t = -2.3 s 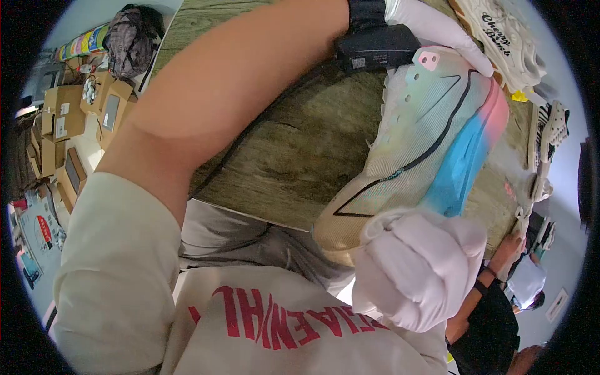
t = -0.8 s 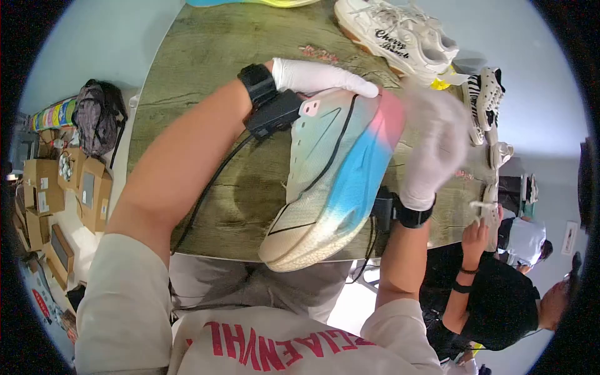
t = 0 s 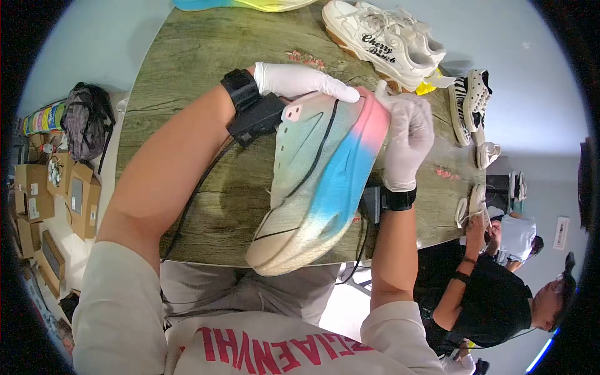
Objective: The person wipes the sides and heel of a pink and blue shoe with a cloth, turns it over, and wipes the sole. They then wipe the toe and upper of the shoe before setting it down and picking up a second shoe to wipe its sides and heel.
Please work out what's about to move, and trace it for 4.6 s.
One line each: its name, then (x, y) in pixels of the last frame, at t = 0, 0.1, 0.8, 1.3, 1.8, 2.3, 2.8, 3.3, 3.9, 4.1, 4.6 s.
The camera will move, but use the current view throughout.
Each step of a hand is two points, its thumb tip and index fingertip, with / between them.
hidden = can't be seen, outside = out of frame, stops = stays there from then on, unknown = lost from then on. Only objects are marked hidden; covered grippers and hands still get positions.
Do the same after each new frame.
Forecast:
pink and blue running shoe: (320, 178) (322, 179) (336, 162) (338, 161) (340, 159) (337, 161) (332, 160) (323, 159) (331, 160) stops
white wiping cloth: (386, 95) (386, 95) (387, 90) (382, 112) (429, 95) (376, 115) (377, 145) (367, 165) (396, 126) (425, 92) (359, 109)
left hand: (357, 86)/(355, 101) (353, 90)/(351, 103) (347, 73)/(342, 86) (347, 71)/(345, 84) (347, 68)/(346, 84) (346, 69)/(349, 81) (347, 73)/(342, 86) (344, 77)/(337, 90) (351, 73)/(339, 93) stops
right hand: (402, 106)/(393, 101) (394, 108)/(384, 103) (391, 106)/(384, 101) (391, 122)/(377, 122) (445, 113)/(432, 103) (383, 131)/(375, 122) (388, 170)/(378, 152) (385, 197)/(370, 177) (407, 160)/(390, 141) (436, 121)/(429, 101) (369, 129)/(363, 122)

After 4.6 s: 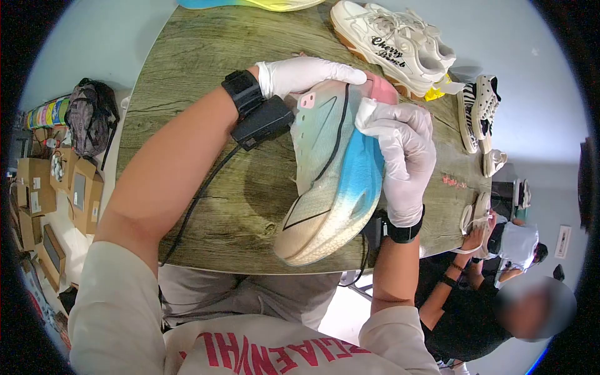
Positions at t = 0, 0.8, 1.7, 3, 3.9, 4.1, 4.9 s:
white wiping cloth: (368, 115) (369, 138) (365, 136) (350, 192) (365, 207) (361, 196) (364, 209)
right hand: (379, 136)/(372, 129) (371, 160)/(368, 152) (371, 156)/(363, 147) (371, 232)/(350, 206) (431, 264)/(355, 199) (448, 241)/(367, 189) (361, 278)/(373, 207)

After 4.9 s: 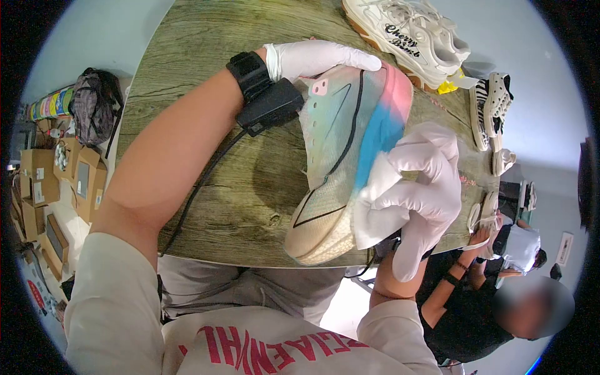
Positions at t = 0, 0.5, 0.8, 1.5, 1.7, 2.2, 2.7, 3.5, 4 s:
pink and blue running shoe: (344, 161) (342, 161) (343, 162) (340, 161) (337, 161) (342, 161) (339, 161) (332, 159) (318, 172)
white wiping cloth: (375, 203) (372, 201) (375, 196) (377, 177) (371, 194) (372, 198) (376, 178) (353, 203) (479, 110)
left hand: (379, 63)/(362, 83) (383, 62)/(368, 81) (382, 65)/(366, 83) (376, 65)/(363, 84) (377, 65)/(364, 83) (377, 67)/(363, 84) (377, 65)/(360, 83) (374, 68)/(357, 86) (371, 86)/(366, 98)
right hand: (369, 278)/(385, 201) (363, 241)/(373, 198) (375, 223)/(380, 194) (393, 192)/(391, 168) (392, 210)/(385, 180) (380, 219)/(377, 192) (385, 196)/(388, 169) (368, 236)/(357, 203) (489, 122)/(475, 102)

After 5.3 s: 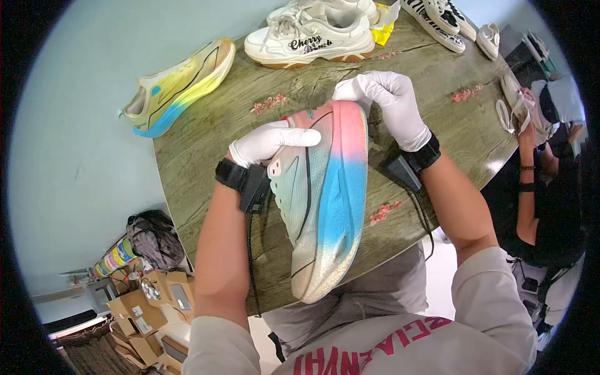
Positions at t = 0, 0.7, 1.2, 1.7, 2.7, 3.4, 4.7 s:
white wiping cloth: (349, 91) (354, 94) (356, 110) (357, 125) (338, 95) (337, 107) (340, 162)
left hand: (315, 134)/(330, 123) (317, 133)/(331, 123) (310, 134)/(315, 128) (320, 128)/(328, 125) (308, 135)/(317, 128) (318, 128)/(325, 131) (319, 132)/(331, 130)
right hand: (358, 82)/(347, 89) (367, 82)/(353, 95) (364, 104)/(357, 118) (364, 121)/(367, 135) (350, 88)/(337, 97) (346, 112)/(343, 118) (356, 172)/(358, 170)

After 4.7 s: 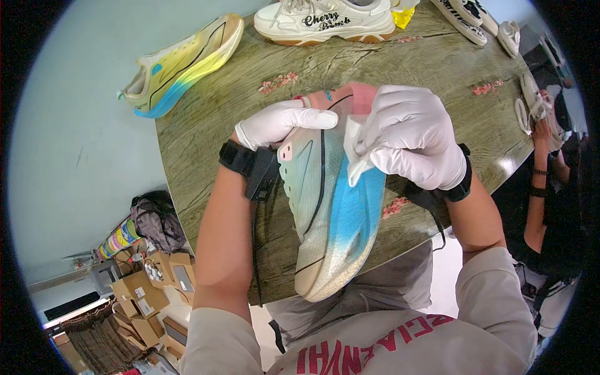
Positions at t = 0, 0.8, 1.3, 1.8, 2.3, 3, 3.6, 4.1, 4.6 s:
pink and blue running shoe: (335, 190) (335, 190) (332, 191) (330, 190) (329, 185) (326, 188) (320, 188) (319, 189) (320, 194)
white wiping cloth: (356, 150) (353, 80) (353, 110) (359, 170) (355, 69) (361, 129) (364, 174) (362, 186) (356, 203)
left hand: (332, 115)/(345, 113) (330, 95)/(325, 118) (329, 112)/(332, 124) (323, 118)/(332, 112) (321, 118)/(331, 116) (331, 118)/(346, 107) (317, 110)/(319, 121) (324, 105)/(334, 107) (331, 114)/(338, 120)
right hand: (374, 163)/(375, 160) (367, 79)/(352, 83) (366, 121)/(367, 123) (377, 179)/(382, 175) (373, 75)/(356, 76) (373, 143)/(372, 148) (381, 195)/(381, 189) (386, 214)/(380, 200) (385, 232)/(376, 210)

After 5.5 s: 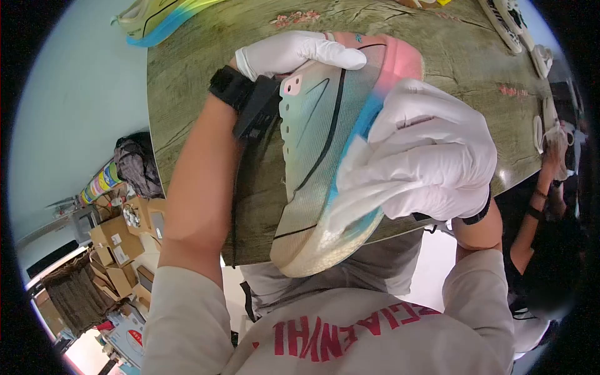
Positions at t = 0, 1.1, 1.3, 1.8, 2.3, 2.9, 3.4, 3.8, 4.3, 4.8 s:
pink and blue running shoe: (333, 155) (356, 155) (362, 156) (359, 155) (365, 153) (363, 151) (371, 153) (368, 156) (358, 154) (354, 154)
white wiping cloth: (352, 187) (361, 201) (453, 107) (358, 219) (397, 174) (344, 224) (362, 227) (374, 230) outside (364, 45)
left hand: (358, 53)/(347, 74) (369, 59)/(377, 64) (372, 52)/(371, 61) (369, 55)/(379, 69) (372, 53)/(381, 68) (384, 59)/(382, 67) (385, 62)/(376, 70) (377, 66)/(368, 76) (362, 10)/(358, 65) outside/(357, 71)
right hand: (371, 215)/(357, 172) (375, 203)/(372, 163) (503, 152)/(487, 139) (362, 234)/(380, 199) (400, 203)/(403, 172) (350, 250)/(370, 195) (367, 244)/(356, 212) (380, 236)/(370, 206) (479, 9)/outside (388, 56)/(374, 56)

